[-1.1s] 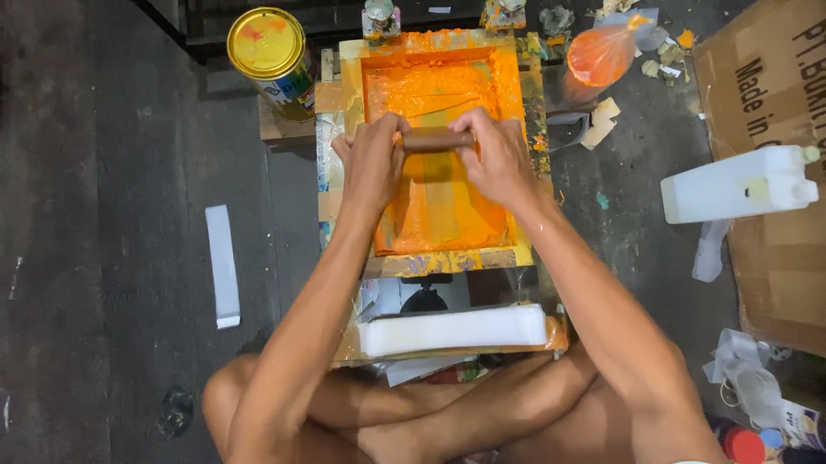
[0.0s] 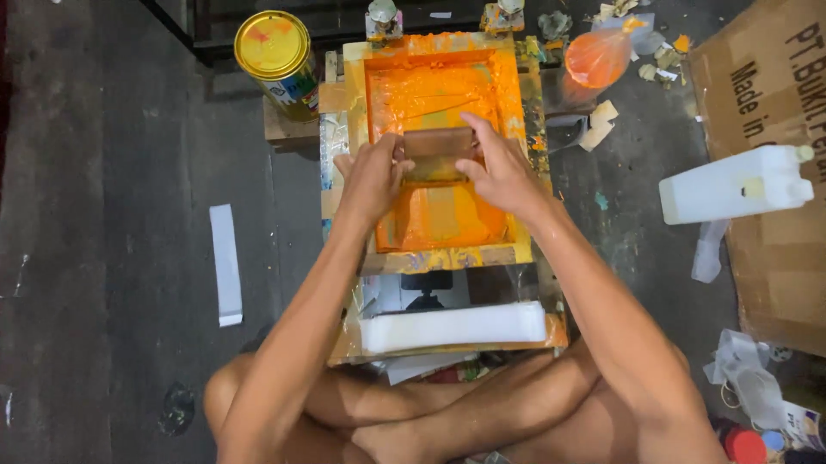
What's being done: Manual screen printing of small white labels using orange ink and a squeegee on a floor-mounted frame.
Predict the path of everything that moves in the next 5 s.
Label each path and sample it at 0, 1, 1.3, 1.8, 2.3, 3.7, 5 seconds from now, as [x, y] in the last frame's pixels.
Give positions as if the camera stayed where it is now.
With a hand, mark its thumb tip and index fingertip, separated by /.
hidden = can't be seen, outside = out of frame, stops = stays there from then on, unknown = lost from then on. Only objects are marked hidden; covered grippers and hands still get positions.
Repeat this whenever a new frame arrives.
wooden squeegee: [438, 150] [441, 230] [438, 174] [436, 138] [442, 238] [512, 211] [512, 211]
orange-inked wooden screen frame: [439, 153] [439, 153] [439, 153] [439, 153] [439, 153] [439, 153] [449, 136]
left hand: [408, 167]/[404, 150] [405, 242]/[411, 226] [405, 190]/[399, 173] [403, 145]/[407, 129] [404, 242]/[410, 230] [397, 283]/[360, 217] [363, 227]/[298, 169]
right hand: [460, 167]/[460, 116] [474, 241]/[467, 221] [463, 191]/[462, 145] [461, 140]/[455, 124] [471, 237]/[464, 232] [540, 237]/[568, 220] [477, 321]/[472, 317]

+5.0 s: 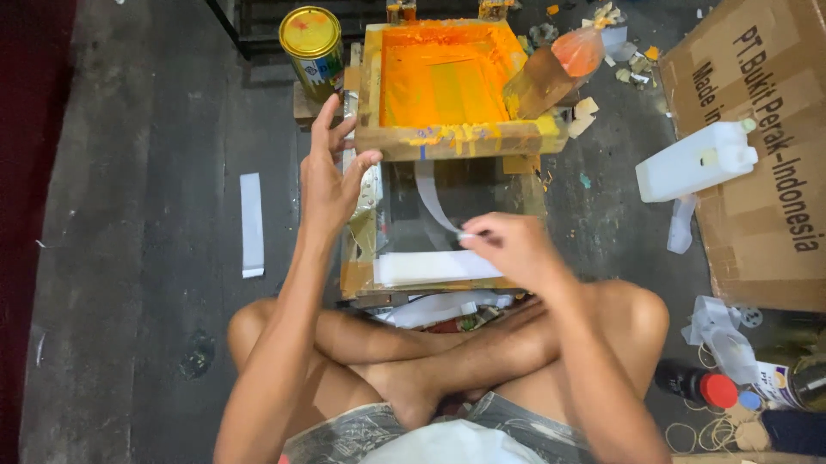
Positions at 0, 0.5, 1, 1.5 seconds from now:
orange-inked wooden screen frame: [452, 88] [437, 119] stops
white label strip: [432, 200] [447, 172] [237, 193] [243, 216]
left hand: [380, 150]/[332, 93] [381, 218]/[347, 169] [245, 227]/[259, 226] [232, 258]/[234, 257]
right hand: [472, 244]/[468, 241] [504, 178]/[508, 164] [258, 252]/[255, 239] [251, 224]/[258, 214]

